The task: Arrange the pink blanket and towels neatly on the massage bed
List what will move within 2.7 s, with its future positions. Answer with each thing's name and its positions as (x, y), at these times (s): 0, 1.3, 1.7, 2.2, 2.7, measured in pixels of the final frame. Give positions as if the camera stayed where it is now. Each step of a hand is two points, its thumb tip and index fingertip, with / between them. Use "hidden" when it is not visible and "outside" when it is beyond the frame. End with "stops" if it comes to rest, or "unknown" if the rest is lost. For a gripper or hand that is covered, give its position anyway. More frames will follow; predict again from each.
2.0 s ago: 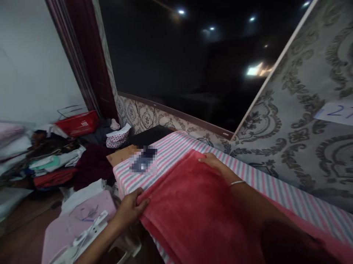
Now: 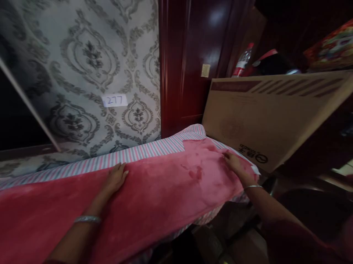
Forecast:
pink plush blanket: (119, 209) (136, 184) (142, 183) (134, 185) (130, 192)
left hand: (125, 170)/(125, 164) (130, 169)/(127, 162) (131, 167)/(126, 159) (119, 163)/(119, 162) (108, 164)/(107, 163)
right hand: (224, 156)/(219, 153) (217, 143)/(218, 146) (230, 133)/(227, 128) (240, 128)/(239, 122) (240, 140)/(236, 133)

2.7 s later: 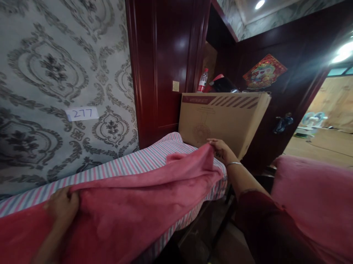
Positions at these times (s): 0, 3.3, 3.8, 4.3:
pink plush blanket: (102, 216) (118, 182) stops
right hand: (208, 145)/(205, 140) (203, 152)/(203, 151) (204, 147)/(204, 147) (208, 161)/(209, 161)

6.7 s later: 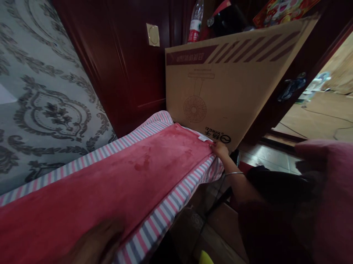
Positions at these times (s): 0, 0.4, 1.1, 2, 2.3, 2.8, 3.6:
pink plush blanket: (88, 202) (85, 197) (79, 199) (87, 203) (110, 196) (118, 199) (121, 190)
left hand: (111, 242)/(120, 228) (170, 183)/(176, 170) (172, 189)/(177, 173) (140, 143)/(142, 144) (145, 139)/(142, 145) (144, 136)/(144, 138) (145, 140)/(144, 139)
right hand: (210, 146)/(212, 144) (190, 141)/(190, 135) (176, 126)/(179, 128) (174, 127)/(177, 129) (178, 124)/(178, 128) (175, 125)/(174, 124) (180, 129)/(180, 127)

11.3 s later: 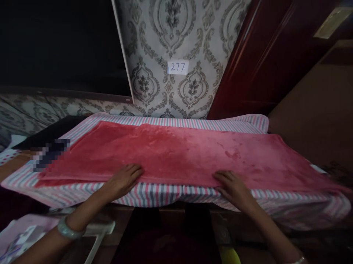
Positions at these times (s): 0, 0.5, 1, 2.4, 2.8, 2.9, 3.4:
left hand: (136, 180)/(144, 174) (132, 154)/(139, 150) (134, 172)/(142, 169) (51, 175)/(47, 180) (46, 173)/(44, 180) (47, 176)/(44, 183) (58, 159)/(61, 156)
right hand: (218, 183)/(213, 175) (231, 165)/(220, 157) (222, 178)/(213, 171) (187, 173)/(185, 168) (188, 173)/(184, 168) (187, 172)/(184, 168) (178, 165)/(174, 163)

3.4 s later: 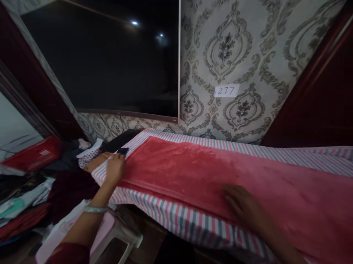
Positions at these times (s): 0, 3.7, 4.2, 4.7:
pink plush blanket: (234, 183) (214, 167) (223, 165) (229, 166)
right hand: (228, 196)/(221, 191) outside outside outside

